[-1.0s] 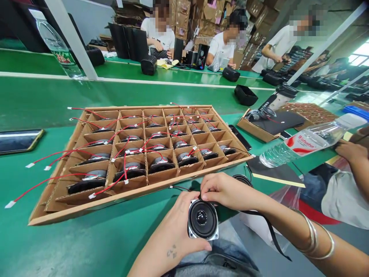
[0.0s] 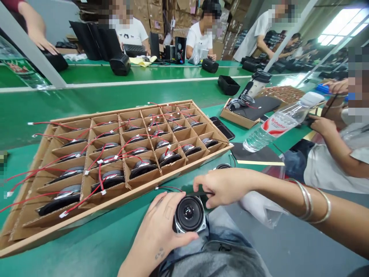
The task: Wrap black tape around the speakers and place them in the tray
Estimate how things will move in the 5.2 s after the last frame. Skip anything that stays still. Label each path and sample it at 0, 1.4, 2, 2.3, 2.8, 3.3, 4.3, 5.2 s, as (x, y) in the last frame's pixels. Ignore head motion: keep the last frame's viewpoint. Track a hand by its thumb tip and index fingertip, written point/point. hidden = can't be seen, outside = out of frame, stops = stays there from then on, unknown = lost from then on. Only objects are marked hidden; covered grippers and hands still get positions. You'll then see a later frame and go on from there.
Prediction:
black tape strip: (199, 193) (237, 208) (225, 220) (227, 218) (224, 194) (228, 201) (224, 226) (212, 182)
left hand: (192, 232)/(186, 197) (192, 221)/(192, 194) (196, 220)/(196, 195) (199, 223)/(195, 195) (190, 233)/(190, 197) (191, 234)/(192, 196) (194, 232)/(200, 198) (199, 241)/(188, 179)
right hand: (208, 204)/(197, 192) (270, 221)/(274, 225) (270, 265)/(275, 266) (266, 255)/(270, 260) (256, 199)/(260, 204) (256, 207)/(262, 211) (258, 258)/(262, 268) (230, 174)/(231, 177)

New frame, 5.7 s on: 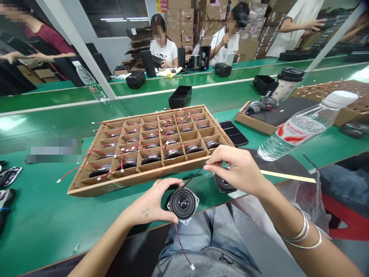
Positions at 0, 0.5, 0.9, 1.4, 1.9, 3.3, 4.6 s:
black tape strip: (195, 175) (204, 186) (205, 191) (207, 197) (208, 203) (204, 194) (195, 194)
left hand: (179, 220)/(182, 182) (181, 227)/(183, 190) (181, 225)/(185, 189) (183, 222)/(189, 189) (182, 221)/(191, 190) (195, 206)/(181, 176) (180, 227)/(185, 192)
right hand: (206, 165)/(210, 169) (224, 185)/(230, 190) (228, 196)/(231, 200) (227, 207)/(231, 212) (224, 216)/(227, 221) (202, 188)/(205, 189) (200, 196)/(204, 197)

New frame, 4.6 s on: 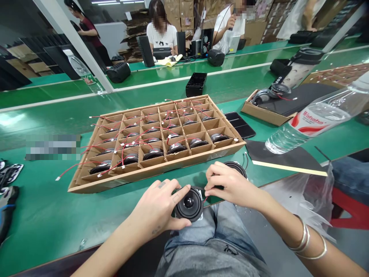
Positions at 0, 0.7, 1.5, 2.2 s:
left hand: (185, 223)/(189, 187) (191, 225)/(194, 189) (194, 224)/(197, 191) (196, 224)/(198, 191)

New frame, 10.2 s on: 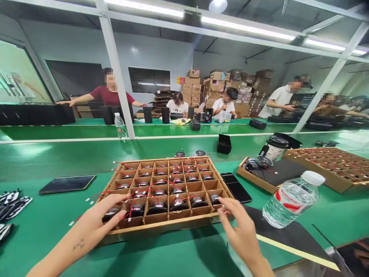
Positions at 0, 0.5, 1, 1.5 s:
left hand: (128, 202)/(131, 191) (191, 152)/(189, 149) (178, 178)/(176, 180) (155, 197)/(149, 196)
right hand: (224, 201)/(219, 192) (192, 152)/(193, 151) (200, 176)/(195, 173) (176, 189)/(177, 193)

